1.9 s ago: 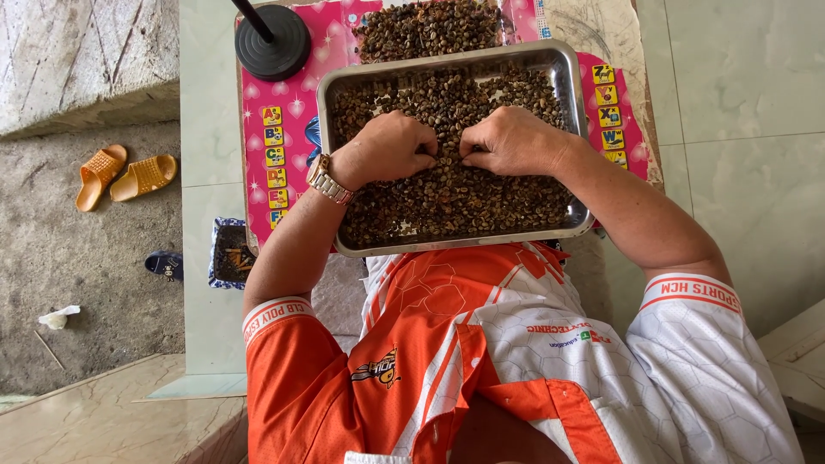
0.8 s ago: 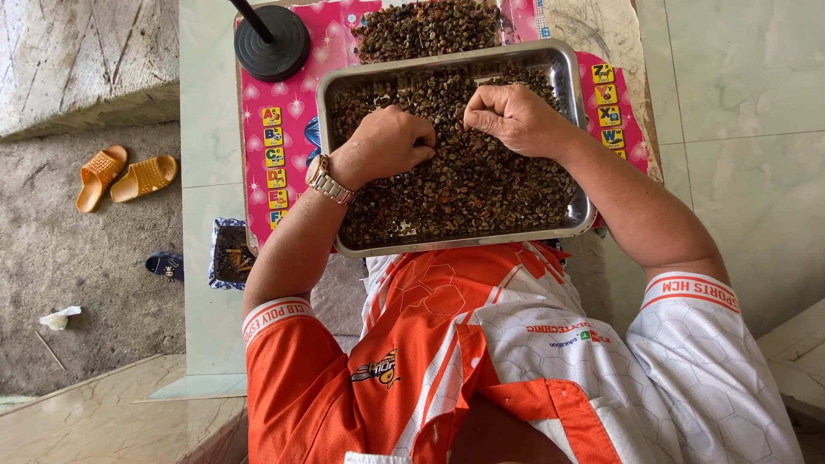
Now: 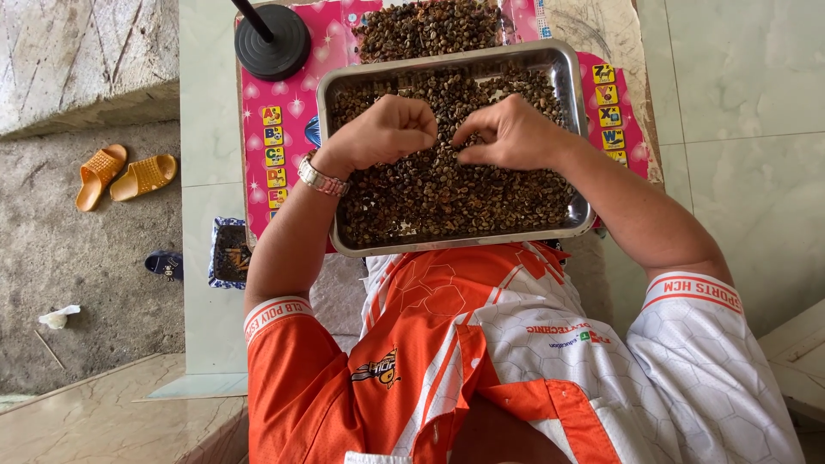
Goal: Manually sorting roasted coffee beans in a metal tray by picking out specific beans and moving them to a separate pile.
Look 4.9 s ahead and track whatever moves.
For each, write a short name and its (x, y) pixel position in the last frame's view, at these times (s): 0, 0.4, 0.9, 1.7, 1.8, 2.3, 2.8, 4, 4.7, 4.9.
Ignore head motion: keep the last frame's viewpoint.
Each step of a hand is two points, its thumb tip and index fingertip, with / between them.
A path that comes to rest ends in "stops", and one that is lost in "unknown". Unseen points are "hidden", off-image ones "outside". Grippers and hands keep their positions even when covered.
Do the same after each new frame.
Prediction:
left hand: (423, 139)/(432, 138) (431, 166)/(429, 163) (411, 123)/(422, 129) (430, 163)/(423, 152) (427, 164)/(422, 155) (434, 130)/(417, 137) (425, 162)/(423, 154) (434, 135)/(433, 131) (427, 146)/(427, 130) (425, 148)/(421, 141)
right hand: (461, 151)/(463, 148) (462, 167)/(461, 160) (481, 124)/(486, 131) (466, 165)/(467, 159) (463, 164)/(466, 160) (485, 100)/(493, 106) (466, 165)/(458, 149) (463, 157)/(458, 141) (460, 166)/(459, 155) (459, 162)/(460, 157)

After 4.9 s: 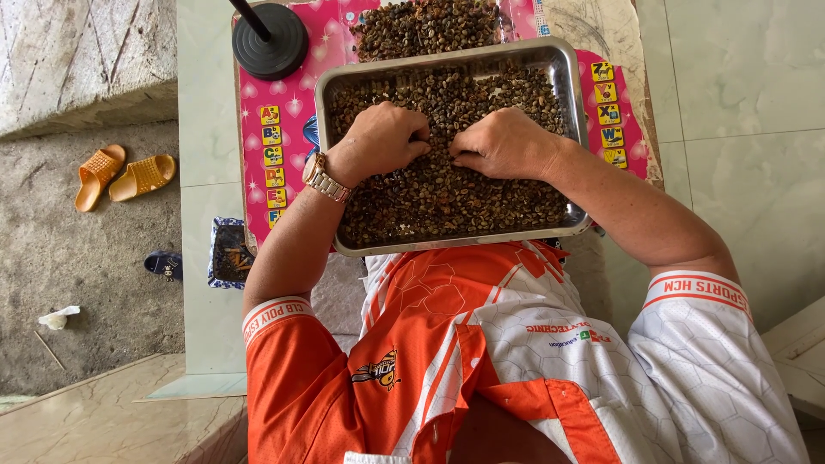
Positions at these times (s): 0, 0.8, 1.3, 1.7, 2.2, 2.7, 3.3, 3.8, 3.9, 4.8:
left hand: (425, 147)/(421, 140) (438, 136)/(414, 137) (434, 140)/(420, 140) (434, 142)/(422, 140) (433, 144)/(421, 142) (432, 144)/(422, 143) (432, 148)/(426, 143) (427, 146)/(427, 134) stops
right hand: (459, 161)/(460, 156) (455, 130)/(472, 140) (476, 112)/(453, 112) (478, 115)/(454, 116) (475, 122)/(452, 126) (475, 121)/(452, 126) (463, 156)/(462, 151) (459, 156)/(468, 149) (458, 151)/(468, 147) (463, 163)/(463, 159)

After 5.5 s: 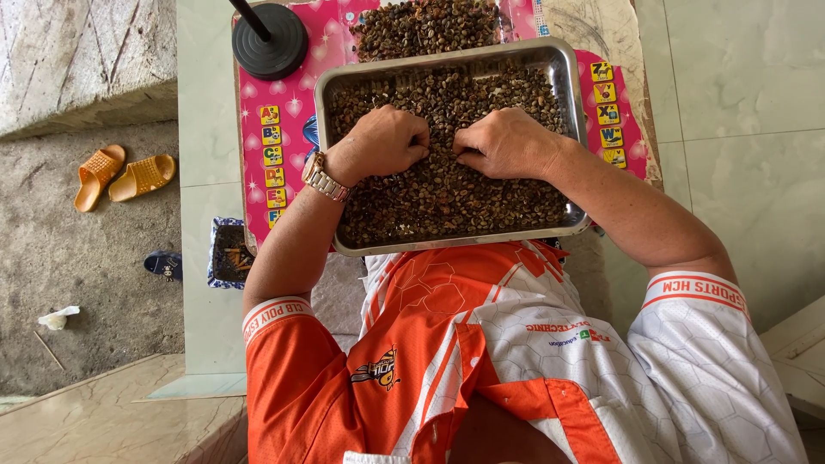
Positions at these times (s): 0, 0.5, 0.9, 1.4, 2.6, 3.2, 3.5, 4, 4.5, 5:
left hand: (424, 151)/(417, 151) (423, 148)/(420, 148) (422, 159)/(421, 152) (420, 154)/(420, 158) (421, 109)/(417, 128) (414, 140)/(416, 136) (425, 106)/(419, 117) (414, 142)/(423, 126) (423, 153)/(419, 144) (405, 98)/(408, 114)
right hand: (464, 157)/(470, 155) (461, 159)/(460, 144) (462, 155)/(464, 152) (484, 106)/(484, 112) (466, 103)/(485, 124) (459, 147)/(454, 135) (446, 127)/(460, 130) (460, 115)/(457, 114) (457, 144)/(459, 137) (472, 100)/(472, 105)

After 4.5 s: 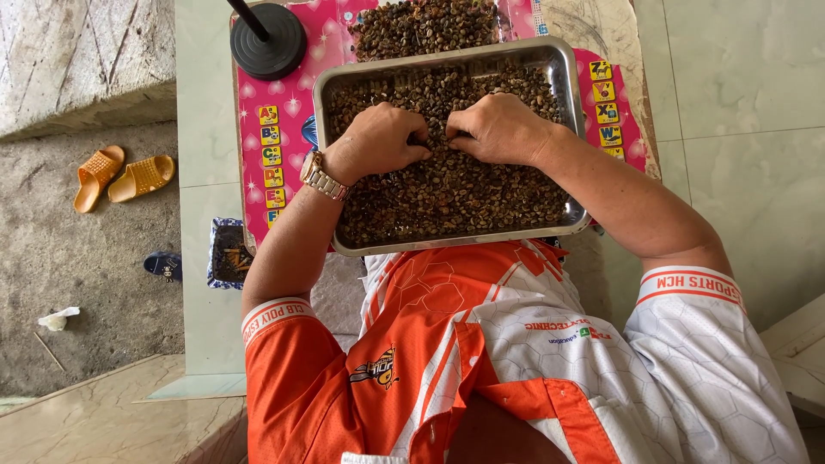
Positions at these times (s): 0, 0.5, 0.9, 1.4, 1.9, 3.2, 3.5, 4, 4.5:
left hand: (423, 154)/(418, 144) (405, 98)/(407, 114) (424, 140)/(422, 131) (424, 143)/(417, 139) (424, 111)/(416, 117) (423, 138)/(420, 140) (408, 135)/(412, 139) (421, 163)/(424, 152) (424, 170)/(429, 152)
right hand: (457, 144)/(459, 137) (471, 100)/(471, 105) (459, 119)/(464, 125) (461, 144)/(460, 141) (467, 94)/(473, 103) (459, 159)/(462, 151) (449, 140)/(460, 141) (467, 92)/(486, 111) (452, 146)/(448, 132)

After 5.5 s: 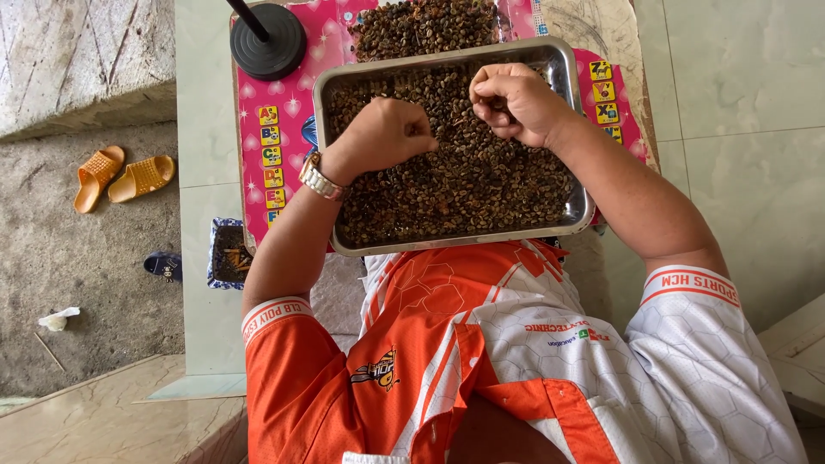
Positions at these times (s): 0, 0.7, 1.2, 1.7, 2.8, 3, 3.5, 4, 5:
handful of dark coffee beans: (498, 106) hidden hidden hidden hidden hidden hidden (490, 124) hidden
left hand: (431, 144)/(420, 143) (409, 123)/(414, 125) (431, 142)/(430, 147) (424, 167)/(423, 159) (426, 163)/(422, 161) (427, 147)/(422, 145) (432, 149)/(414, 153) (423, 168)/(422, 165) (427, 167)/(423, 160)
right hand: (478, 92)/(481, 98) (452, 143)/(451, 137) (451, 148)/(452, 141) (454, 169)/(452, 155) (451, 143)/(460, 146) (453, 166)/(450, 154) (450, 156)/(456, 156) (474, 117)/(471, 125) (457, 160)/(454, 156)

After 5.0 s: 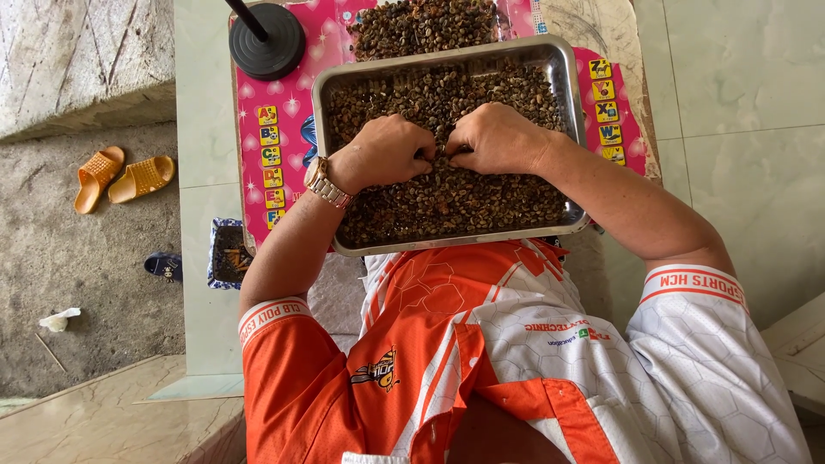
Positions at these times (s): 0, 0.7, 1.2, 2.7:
left hand: (426, 166)/(422, 159) (429, 163)/(422, 153) (433, 136)/(419, 143) (424, 145)/(419, 138)
right hand: (456, 159)/(453, 156) (455, 172)/(457, 166) (475, 93)/(484, 99) (444, 161)/(446, 154)

